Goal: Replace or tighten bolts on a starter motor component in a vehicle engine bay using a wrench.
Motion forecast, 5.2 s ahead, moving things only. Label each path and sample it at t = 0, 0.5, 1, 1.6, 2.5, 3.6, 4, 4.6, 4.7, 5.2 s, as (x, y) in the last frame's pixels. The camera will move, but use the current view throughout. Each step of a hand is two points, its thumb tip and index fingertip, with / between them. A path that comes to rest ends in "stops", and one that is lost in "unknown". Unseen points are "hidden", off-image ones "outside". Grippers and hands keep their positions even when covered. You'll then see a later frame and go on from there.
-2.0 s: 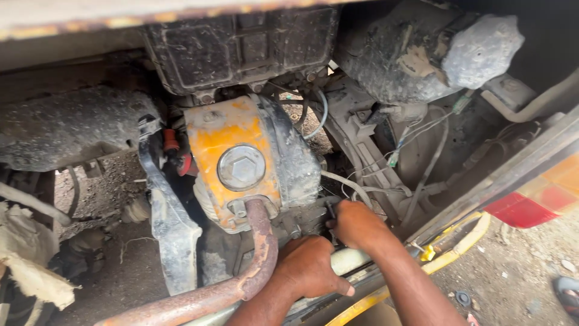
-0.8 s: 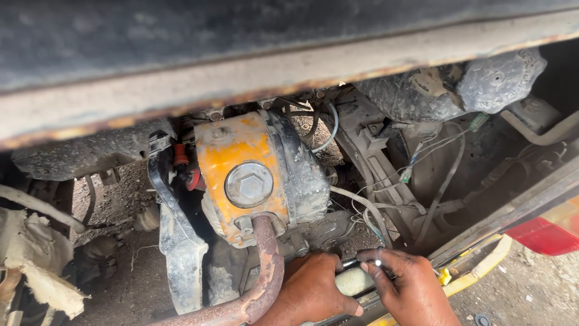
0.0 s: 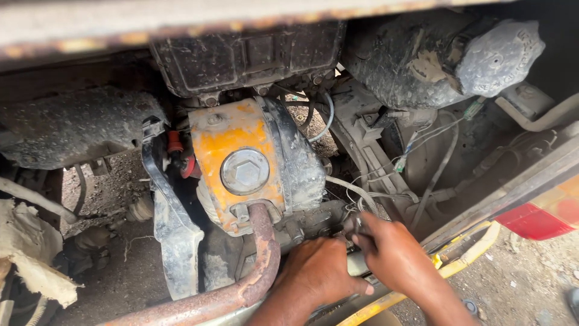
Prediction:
metal T-handle socket wrench: (355, 230) (345, 217) (350, 230) (336, 205) (340, 208) (340, 213) (339, 204) (332, 209) (328, 210) (349, 228)
left hand: (367, 297)/(347, 263) (370, 293)/(332, 239) (369, 292)/(334, 265) (367, 290)/(334, 266) (366, 289)/(330, 268) (365, 288)/(333, 263) (363, 287)/(334, 266) (366, 285)/(333, 269) (367, 286)/(333, 269) (359, 284)/(331, 270)
right hand: (358, 240)/(356, 231) (347, 227)/(348, 216) (350, 230)/(357, 217) (334, 208)/(346, 209) (340, 218)/(350, 216) (338, 219)/(341, 199) (338, 218)/(348, 215) (334, 217)/(346, 219) (333, 218)/(345, 218) (346, 229)/(350, 223)

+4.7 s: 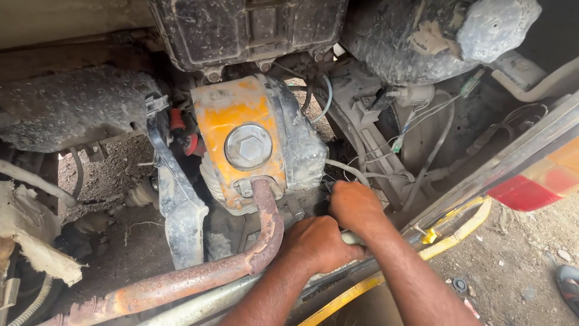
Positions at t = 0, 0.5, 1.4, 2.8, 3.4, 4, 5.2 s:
metal T-handle socket wrench: (329, 192) (350, 207) (329, 194) (335, 198) (331, 194) (343, 198) (347, 205)
right hand: (334, 200)/(345, 200) (347, 208)/(351, 203) (339, 205)/(343, 204) (342, 198)/(350, 197) stops

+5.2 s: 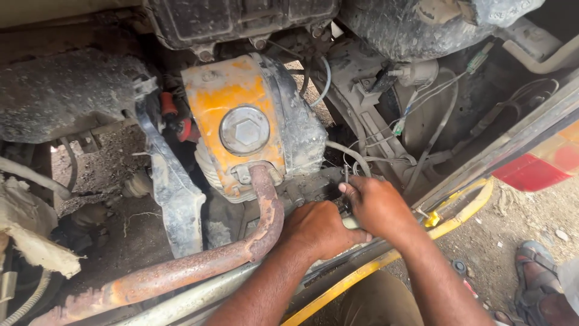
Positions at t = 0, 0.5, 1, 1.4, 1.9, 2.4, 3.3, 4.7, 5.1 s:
metal T-handle socket wrench: (346, 190) (351, 191) (328, 179) (352, 196) (338, 171) (351, 206) (347, 170) (342, 173) (339, 197)
left hand: (366, 243)/(331, 233) (367, 242)/(335, 230) (367, 244)/(336, 232) (364, 240)/(333, 230) (364, 240)/(331, 230) (366, 235)/(334, 226) (366, 239)/(335, 227) (374, 241)/(338, 230) (386, 281)/(379, 271)
right hand: (341, 187)/(345, 183) (352, 195)/(353, 188) (330, 183)/(343, 188) (351, 199)/(350, 192) (336, 179)/(345, 180) (356, 205)/(347, 200) (343, 175)/(351, 175) (336, 180)/(344, 185) (340, 183)/(353, 187)

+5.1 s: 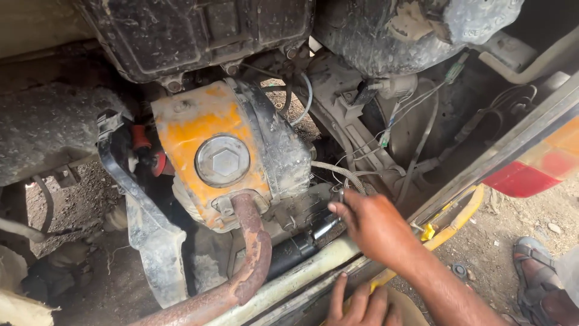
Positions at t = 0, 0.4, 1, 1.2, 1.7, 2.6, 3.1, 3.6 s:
metal T-handle socket wrench: (333, 220) (332, 229) (328, 235) (336, 226) (328, 227) (324, 226) (328, 243) (333, 198)
left hand: (390, 305)/(382, 295) (387, 308)/(379, 298) (386, 305)/(380, 291) (389, 307)/(386, 292) (406, 294)/(389, 259) (390, 301)/(384, 277) (387, 312)/(380, 301) (392, 310)/(385, 297)
right hand: (333, 206)/(347, 208) (336, 224)/(339, 220) (323, 207)/(334, 195) (325, 199)/(342, 197) (329, 222)/(334, 214) (320, 211)/(328, 200) (329, 234)/(334, 223) (337, 216)/(342, 185)

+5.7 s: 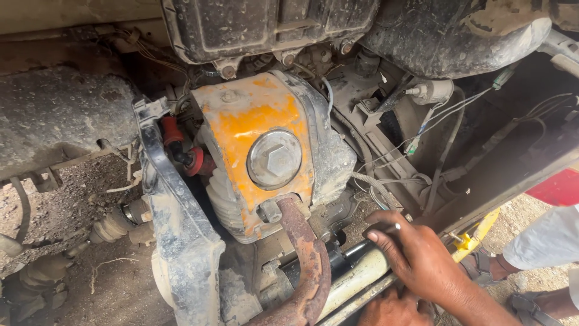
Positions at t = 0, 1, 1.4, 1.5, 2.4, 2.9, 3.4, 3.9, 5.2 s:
metal T-handle socket wrench: (367, 242) (367, 245) (356, 244) (364, 239) (357, 245) (368, 239) (360, 246) (370, 235) (370, 244)
left hand: (417, 317)/(414, 312) (416, 316)/(410, 312) (418, 306)/(407, 290) (418, 307)/(407, 296) (414, 312)/(407, 304) (415, 313)/(408, 305) (418, 316)/(413, 305) (415, 313)/(406, 306) (416, 317)/(412, 304)
right hand: (371, 236)/(370, 220) (369, 238)/(373, 225) (358, 222)/(359, 193) (355, 218)/(354, 200) (355, 220)/(358, 198) (366, 233)/(366, 222) (352, 220)/(358, 211) (366, 224)/(369, 216) (377, 241)/(375, 237)

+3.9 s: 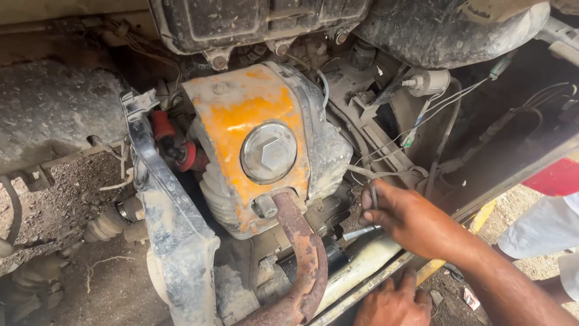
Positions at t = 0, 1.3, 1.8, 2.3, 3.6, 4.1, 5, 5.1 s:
metal T-handle socket wrench: (369, 229) (370, 238) (372, 234) (369, 234) (366, 231) (365, 230) (363, 216) (367, 221)
right hand: (365, 218)/(368, 210) (377, 235)/(374, 231) (380, 240)/(381, 237) (374, 233)/(380, 220) (359, 214)/(365, 203) (367, 226)/(371, 214) (361, 198)/(371, 182) (362, 205)/(373, 191)

